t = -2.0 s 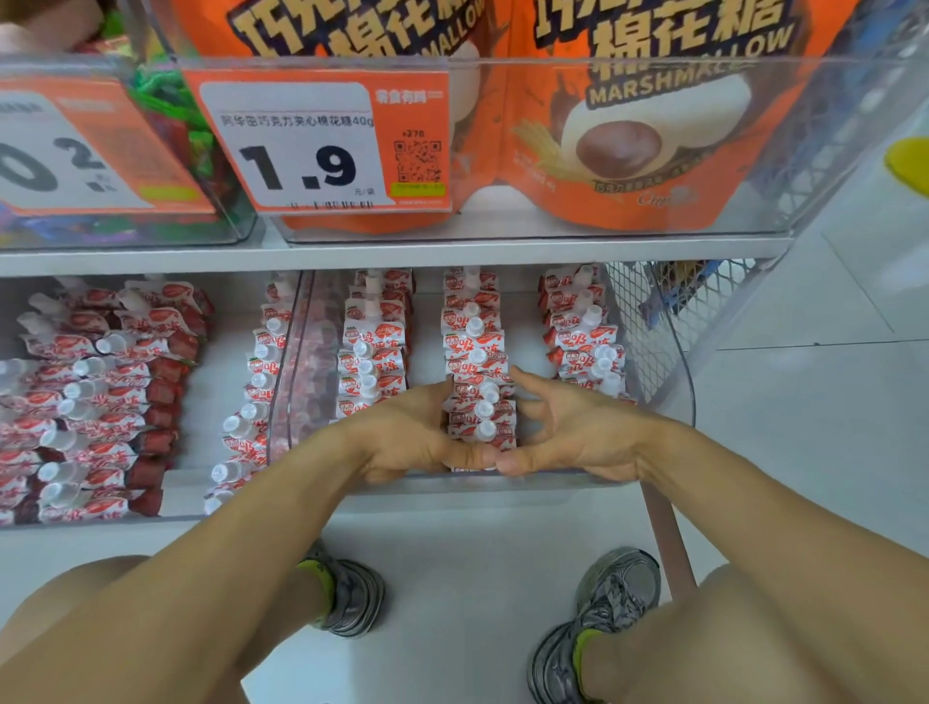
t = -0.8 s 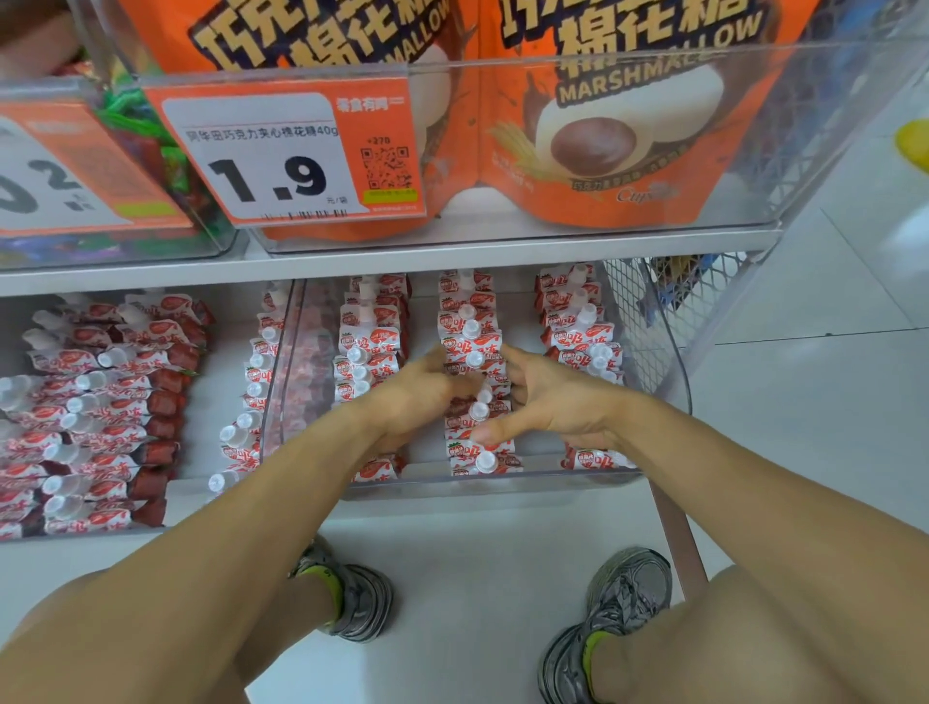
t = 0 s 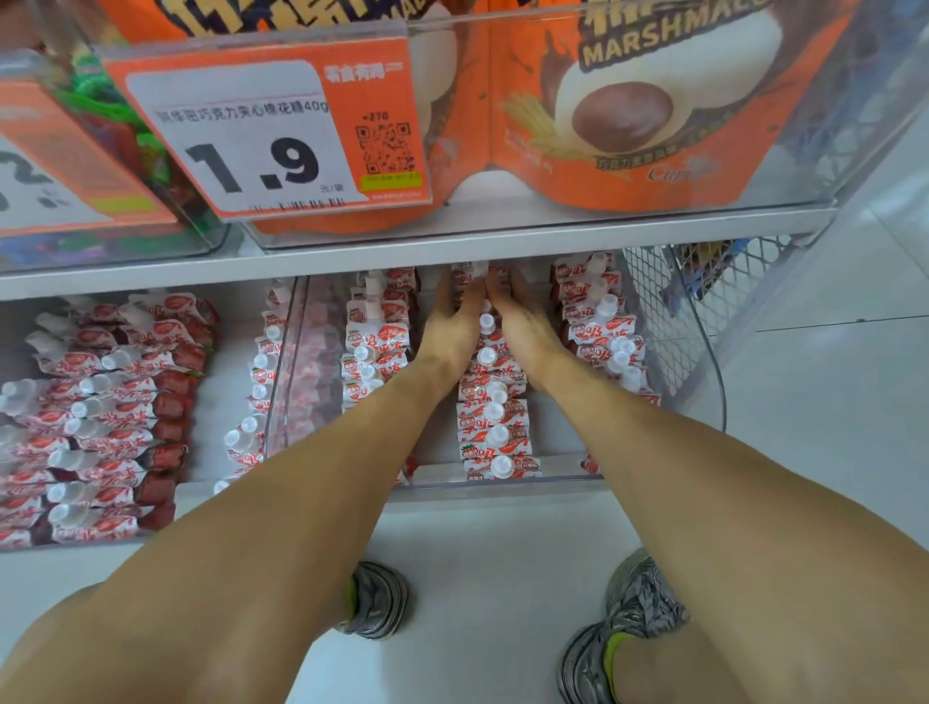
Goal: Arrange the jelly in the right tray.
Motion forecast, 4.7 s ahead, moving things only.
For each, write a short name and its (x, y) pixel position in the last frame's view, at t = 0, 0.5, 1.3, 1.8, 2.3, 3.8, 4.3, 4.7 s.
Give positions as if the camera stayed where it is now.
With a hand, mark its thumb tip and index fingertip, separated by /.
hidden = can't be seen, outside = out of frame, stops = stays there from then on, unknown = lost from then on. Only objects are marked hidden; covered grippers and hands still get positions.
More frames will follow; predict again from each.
row of red jelly pouches: (489, 372) (492, 369) (491, 359) (491, 361) (487, 352) stops
left hand: (477, 278)/(452, 264) (488, 296)/(466, 293) (520, 433)/(510, 412) (526, 429)/(514, 414) (447, 413)/(417, 359) (295, 439)/(281, 379) stops
right hand: (481, 261)/(495, 263) (498, 294)/(502, 291) (494, 456)/(506, 383) (482, 487)/(507, 378) (481, 418)/(521, 332) (323, 318)/(359, 336) (358, 348)/(357, 372) (354, 332)/(381, 344)

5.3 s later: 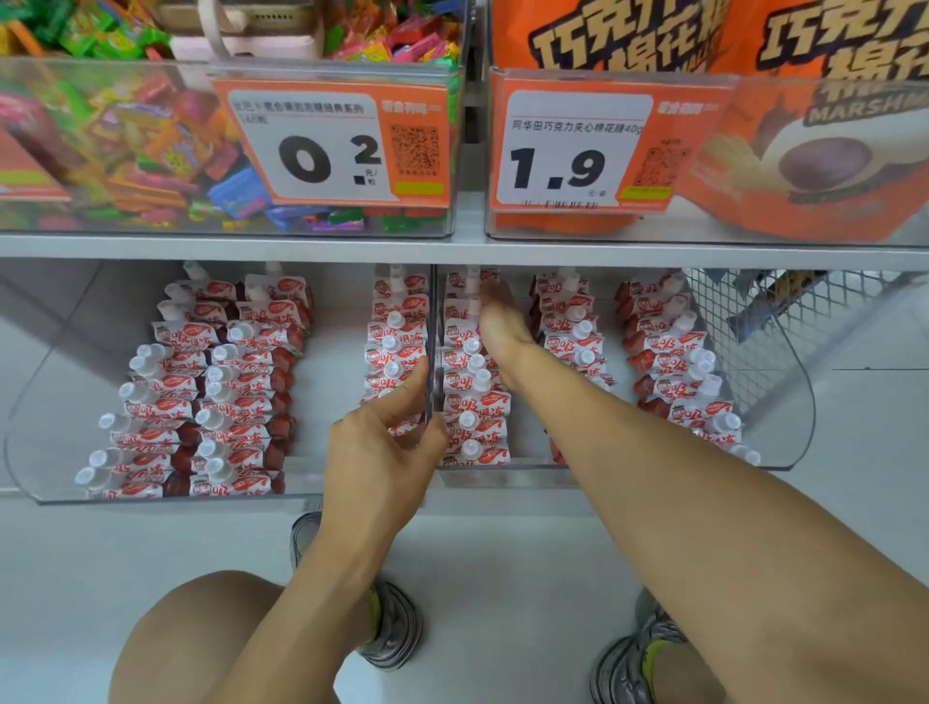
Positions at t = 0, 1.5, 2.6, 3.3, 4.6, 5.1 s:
row of red jelly pouches: (573, 354) (573, 354) (574, 364) (567, 368) (562, 376) (578, 365)
left hand: (446, 418)/(436, 362) (518, 391)/(520, 354) (624, 429)/(574, 394) (606, 362)/(564, 344) (576, 296)/(544, 278) (596, 341)/(578, 318)
right hand: (491, 272)/(494, 280) (615, 365)/(606, 356) (630, 467)/(591, 386) (596, 388)/(583, 376) (580, 289)/(586, 276) (607, 334)/(625, 303)

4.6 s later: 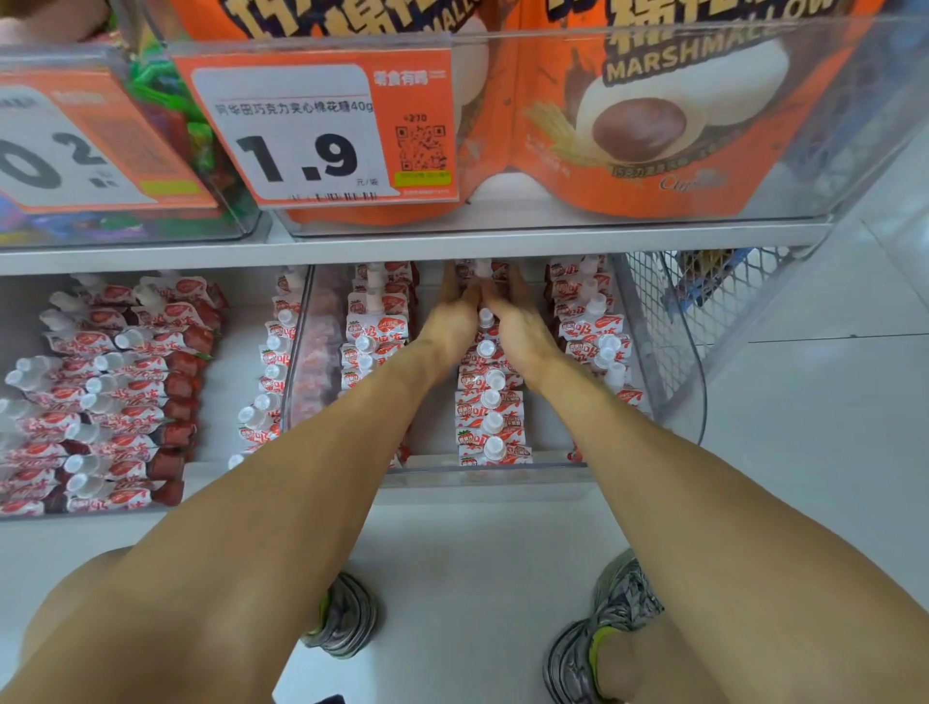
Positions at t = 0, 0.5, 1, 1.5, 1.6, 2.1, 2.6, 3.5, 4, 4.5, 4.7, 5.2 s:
left hand: (483, 283)/(461, 264) (467, 336)/(458, 310) (205, 448)/(181, 400) (257, 442)/(267, 391) (264, 462)/(263, 438) (267, 454)/(275, 412) (292, 329)/(277, 313) (282, 289)/(281, 280) (274, 338)/(280, 333) (277, 373)/(304, 398) (271, 372)/(304, 396) (42, 392)/(55, 382)
right hand: (483, 276)/(504, 260) (492, 326)/(519, 291) (217, 464)/(220, 405) (253, 447)/(289, 328) (249, 456)/(292, 327) (255, 461)/(288, 331) (280, 460)/(306, 338) (292, 458)/(303, 338) (286, 459)/(299, 336) (277, 458)/(301, 334) (279, 458)/(301, 336) (186, 384)/(170, 340)

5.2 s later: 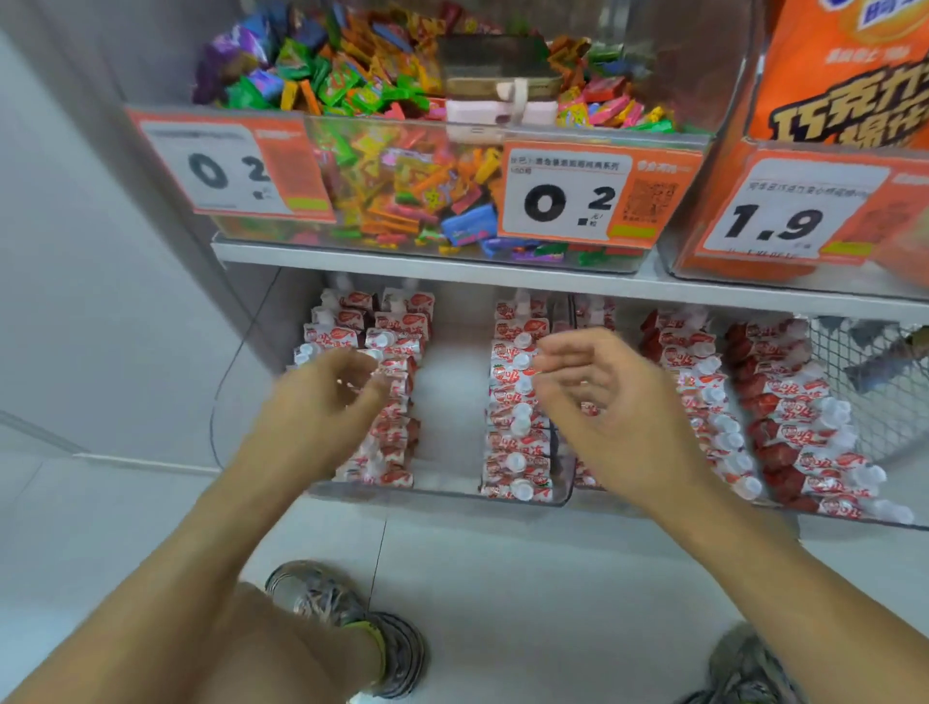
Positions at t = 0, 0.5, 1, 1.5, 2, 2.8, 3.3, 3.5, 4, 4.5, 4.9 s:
row of red jelly pouches: (389, 385) (371, 383) (383, 386) (394, 388) (406, 390) (417, 393) (421, 397) (418, 395) (412, 391) stops
left hand: (392, 376)/(386, 369) (403, 449)/(395, 433) (396, 461)/(403, 414) (412, 397)/(392, 370) (417, 375)/(374, 332) (418, 317)/(414, 315) (412, 308)/(413, 312) (410, 308)/(412, 312) (411, 348)/(404, 346) (406, 419)/(411, 433) (417, 426)/(417, 433)
right hand: (538, 386)/(538, 348) (392, 485)/(416, 395) (416, 478)/(422, 424) (423, 440)/(436, 367) (435, 382)/(457, 348) (427, 333)/(430, 329) (446, 303)/(450, 322) (428, 315)/(430, 331) (419, 379)/(432, 359) (403, 475)/(395, 429) (393, 491)/(393, 435)

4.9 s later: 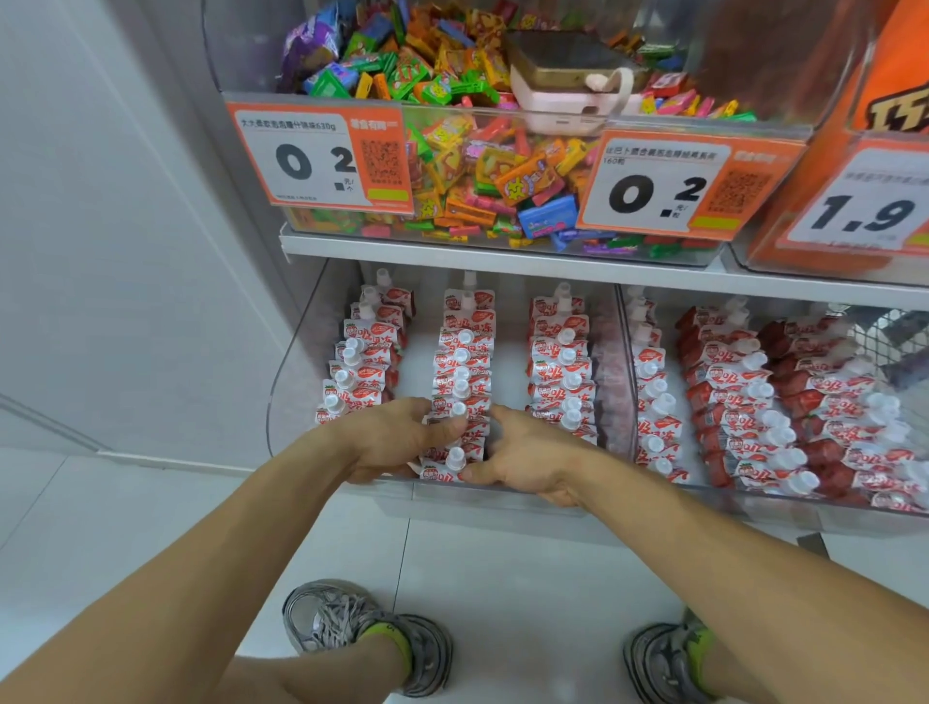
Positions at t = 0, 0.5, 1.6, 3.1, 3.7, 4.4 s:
left hand: (472, 420)/(467, 428) (468, 416)/(470, 433) (291, 421)/(301, 393) (285, 420)/(297, 391) (459, 430)/(430, 430) (461, 434)/(446, 454)
right hand: (450, 484)/(444, 429) (474, 482)/(451, 435) (370, 291)/(359, 304) (295, 396)/(323, 392) (446, 466)/(448, 448) (451, 459)/(451, 452)

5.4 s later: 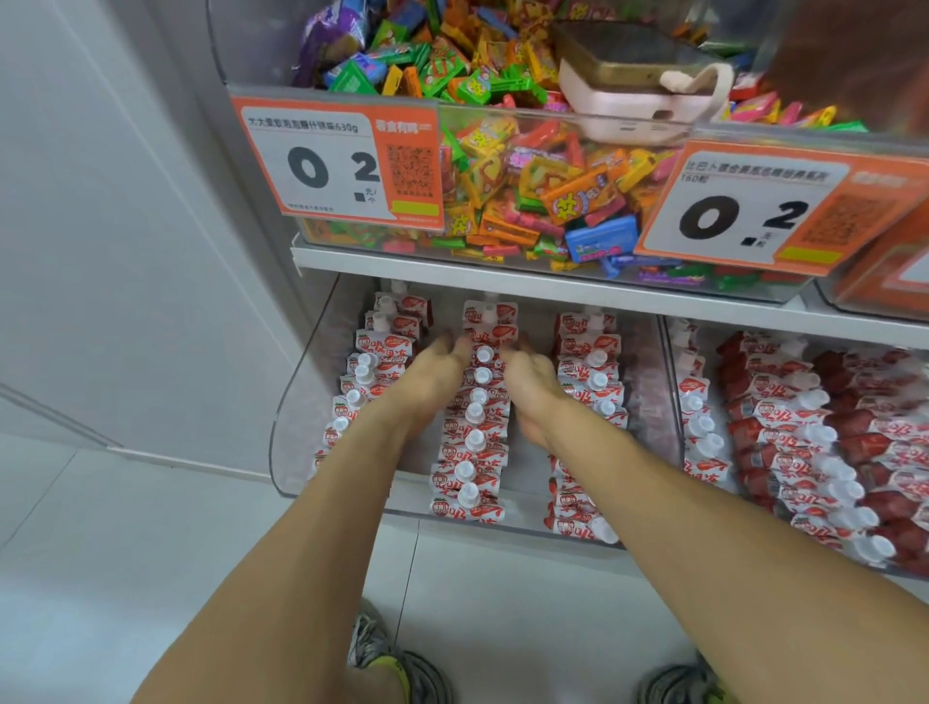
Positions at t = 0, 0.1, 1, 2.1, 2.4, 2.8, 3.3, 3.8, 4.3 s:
row of red jelly pouches: (478, 409) (477, 409) (477, 408) (482, 406) (487, 407) (487, 407) (495, 393) (500, 401) (498, 404)
clear plastic tray: (480, 414) (480, 414) (480, 414) (480, 414) (480, 414) (484, 412) (492, 399) (497, 407) (497, 412)
left hand: (472, 336)/(464, 333) (480, 339)/(482, 333) (468, 343)/(461, 355) (494, 441)/(462, 449) (476, 454)/(431, 418) (400, 531)/(424, 526) (420, 496)/(450, 483) (424, 472)/(443, 472) (434, 484)/(436, 490)
right hand: (493, 340)/(488, 347) (490, 345)/(481, 355) (509, 347)/(494, 360) (454, 498)/(461, 475) (461, 526)/(505, 471) (529, 526)/(506, 516) (566, 500)/(525, 484) (550, 523)/(524, 501) (546, 534)/(525, 507)

